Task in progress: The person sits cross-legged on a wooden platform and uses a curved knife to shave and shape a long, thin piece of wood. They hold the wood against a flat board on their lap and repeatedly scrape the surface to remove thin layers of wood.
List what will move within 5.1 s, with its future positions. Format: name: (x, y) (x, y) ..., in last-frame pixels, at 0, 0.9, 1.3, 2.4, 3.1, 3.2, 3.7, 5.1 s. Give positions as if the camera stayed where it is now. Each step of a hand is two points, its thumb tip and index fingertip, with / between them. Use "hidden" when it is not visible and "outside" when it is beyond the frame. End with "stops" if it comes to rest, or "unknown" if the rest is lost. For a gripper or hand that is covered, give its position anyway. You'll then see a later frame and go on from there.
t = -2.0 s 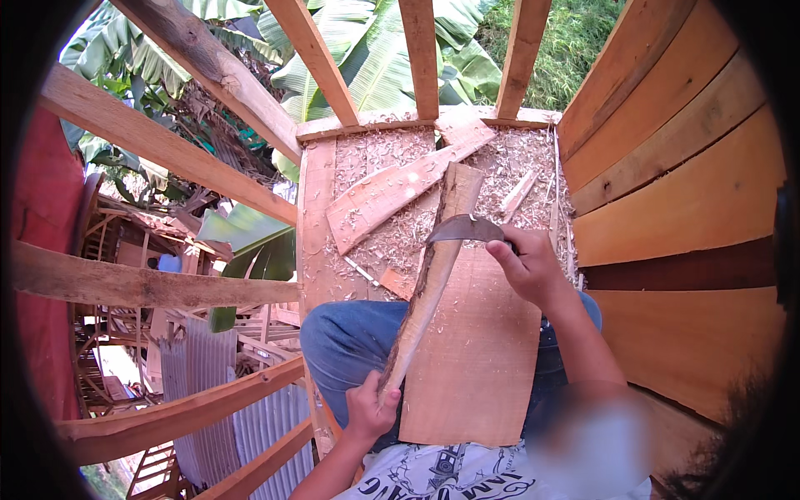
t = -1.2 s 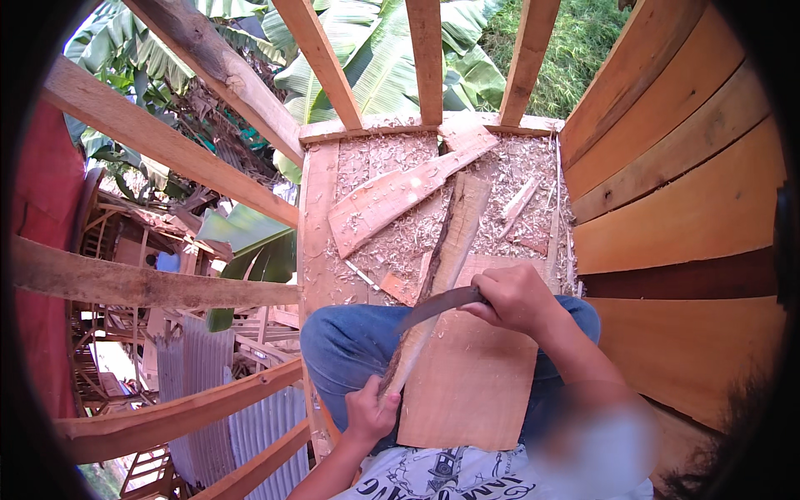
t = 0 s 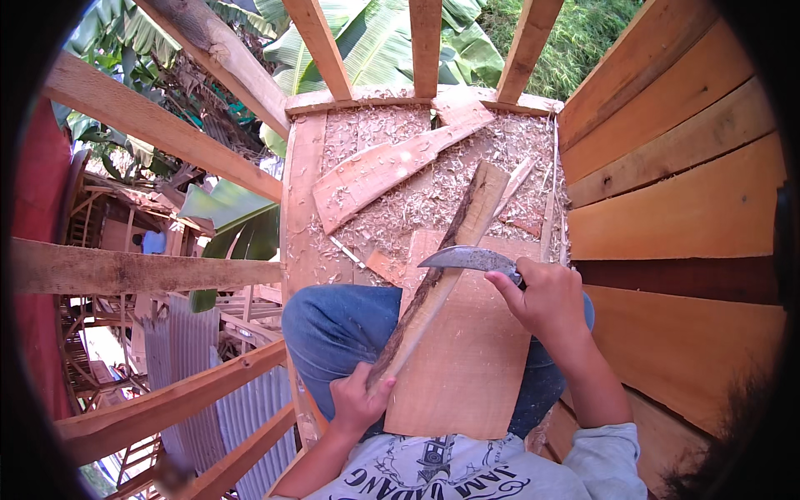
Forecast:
long thin wood piece with bark edge: (441, 278) (440, 278) (444, 278) (434, 268) (437, 283) (450, 296) (463, 303) (463, 309)
curved knife with dark handle: (478, 259) (497, 226) (462, 272) (562, 230) (530, 255) (534, 260) (470, 343) (475, 327)
left hand: (394, 377)/(375, 377) (396, 375)/(378, 373) (396, 375)/(377, 373) (394, 381)/(371, 382) (382, 390)/(367, 386) (378, 394)/(364, 388) (370, 395)/(361, 386) (375, 395)/(366, 382)
right hand: (491, 274)/(526, 284) (490, 257)/(526, 265) (480, 276)/(514, 276) (534, 250)/(532, 264) (535, 313)/(548, 290) (540, 321)/(547, 296) (510, 365)/(499, 343) (493, 366)/(485, 346)

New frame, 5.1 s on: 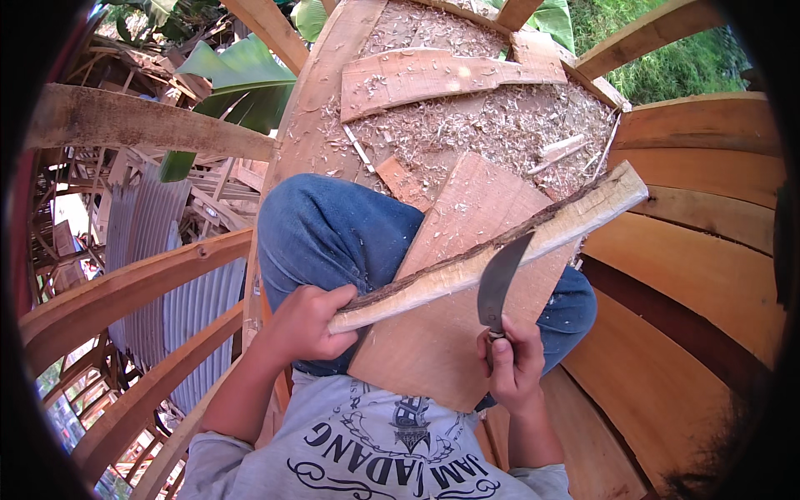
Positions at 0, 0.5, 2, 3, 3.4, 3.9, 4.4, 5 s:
long thin wood piece with bark edge: (481, 260) (477, 257) (484, 217) (478, 216) (473, 213) (470, 214) (453, 192) (454, 187)
curved knife with dark handle: (495, 287) (439, 307) (493, 252) (470, 277) (585, 216) (545, 214) (471, 230) (461, 240)
left hand: (350, 330)/(343, 311) (350, 329)/(344, 312) (361, 318)/(346, 312) (379, 317)/(353, 305) (379, 316)/(354, 305) (381, 315)/(356, 303) (374, 309)/(351, 297) (373, 316)/(349, 302)
right hand: (498, 338)/(501, 314) (469, 346)/(464, 322) (513, 278)/(528, 281) (501, 293)/(526, 310) (576, 250)/(587, 279) (551, 238)/(571, 268) (483, 251)/(515, 272) (477, 260)/(520, 275)

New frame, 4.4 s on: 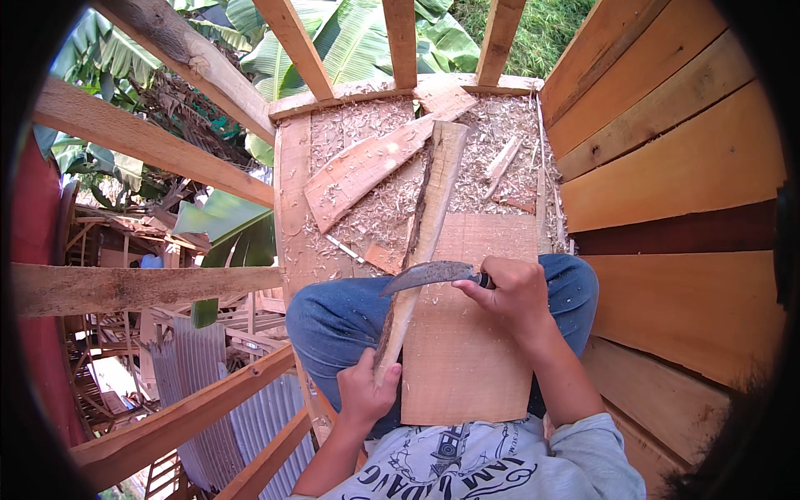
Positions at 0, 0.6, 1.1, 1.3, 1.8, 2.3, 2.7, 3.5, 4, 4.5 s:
long thin wood piece with bark edge: (421, 250) (418, 246) (435, 257) (424, 244) (427, 251) (429, 258) (406, 243) (413, 252) (415, 255) (426, 260)
curved knife with dark handle: (441, 272) (432, 284) (450, 298) (458, 256) (451, 282) (607, 140) (455, 244) (468, 187) (608, 117) (527, 150)
left hand: (401, 365)/(382, 364) (401, 370)/(381, 368) (404, 374)/(383, 373) (402, 368)/(381, 369) (404, 374)/(383, 372) (404, 374)/(379, 374) (394, 381)/(375, 375) (398, 380)/(377, 373) stops
right hand: (456, 283)/(494, 285) (450, 292)/(495, 286) (477, 298)/(528, 291) (474, 260)/(528, 256) (468, 298)/(515, 293) (600, 166)/(604, 198) (468, 259)/(526, 250) (485, 204)/(539, 209) (597, 139)/(598, 181) (528, 187)/(553, 209)

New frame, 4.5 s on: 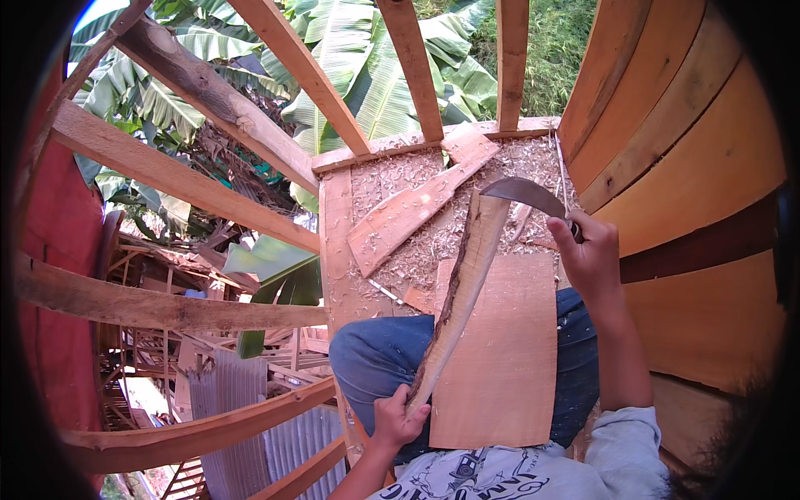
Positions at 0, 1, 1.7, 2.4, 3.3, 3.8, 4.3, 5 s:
long thin wood piece with bark edge: (459, 300) (472, 294) (488, 304) (501, 307) (486, 301) (499, 320) (507, 328) (508, 330)
curved knife with dark handle: (535, 196) (491, 299) (533, 256) (482, 341) (540, 270) (545, 295) (561, 298) (551, 309)
right hand: (535, 230)/(565, 247) (504, 313)/(540, 315) (539, 280)/(565, 289) (510, 315)/(545, 305) (538, 303)/(556, 297) (560, 326)/(552, 321) (572, 333)/(558, 341) (561, 343)/(555, 351)

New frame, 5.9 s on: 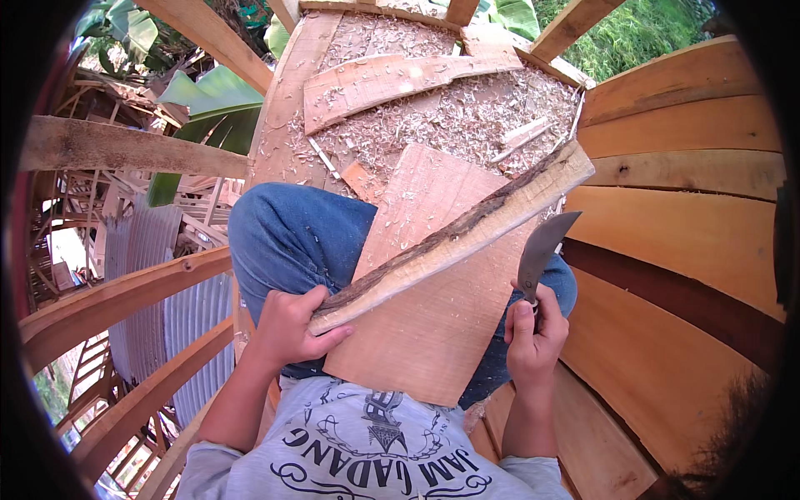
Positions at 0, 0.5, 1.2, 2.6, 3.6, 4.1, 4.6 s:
long thin wood piece with bark edge: (452, 244) (485, 240) (477, 245) (470, 249) (465, 214) (485, 237) (489, 262)
curved knife with dark handle: (536, 256) (475, 291) (487, 301) (489, 302) (427, 323) (482, 311) (565, 267)
left hand: (349, 327)/(319, 313) (368, 354)/(334, 336) (371, 380)/(334, 368) (371, 390)/(347, 375) (389, 390)/(362, 365) (388, 390)/(370, 369) (383, 399)/(364, 382)
right hand: (518, 300)/(511, 298) (484, 314)/(506, 327) (490, 320)/(523, 338) (493, 315)/(529, 327) (432, 343)/(469, 341) (483, 331)/(521, 343) (559, 285)/(561, 307)

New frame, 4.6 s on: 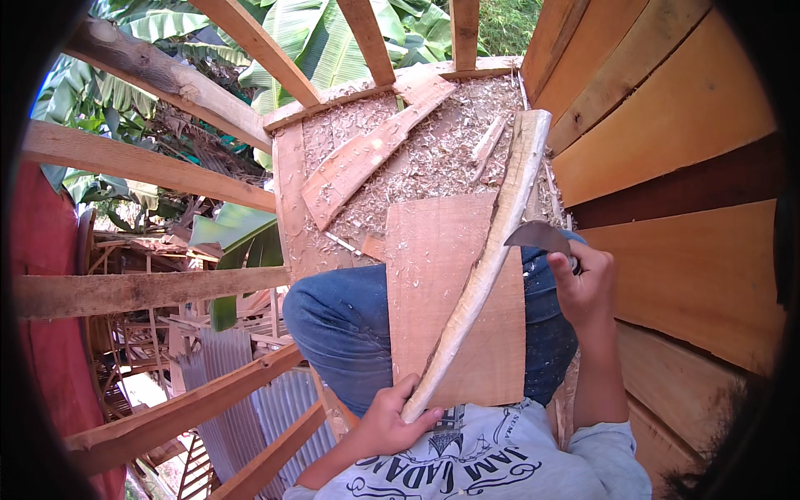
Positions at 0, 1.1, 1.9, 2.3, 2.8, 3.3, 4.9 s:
long thin wood piece with bark edge: (488, 266) (491, 273) (477, 285) (469, 285) (470, 282) (479, 289) (459, 281)
curved knife with dark handle: (545, 237) (533, 240) (487, 284) (520, 234) (505, 257) (461, 337) (499, 238)
left hand: (442, 411)/(424, 402) (432, 415)/(421, 402) (416, 416)/(408, 401) (411, 419)/(409, 395) (409, 416)/(406, 394) (407, 420)/(407, 398) (393, 429)/(389, 413)
right hand: (539, 256)/(566, 272) (514, 281)/(534, 285) (498, 297)/(511, 293) (523, 261)/(539, 267) (513, 278)/(522, 280) (479, 336)/(501, 318) (537, 305)/(527, 302)

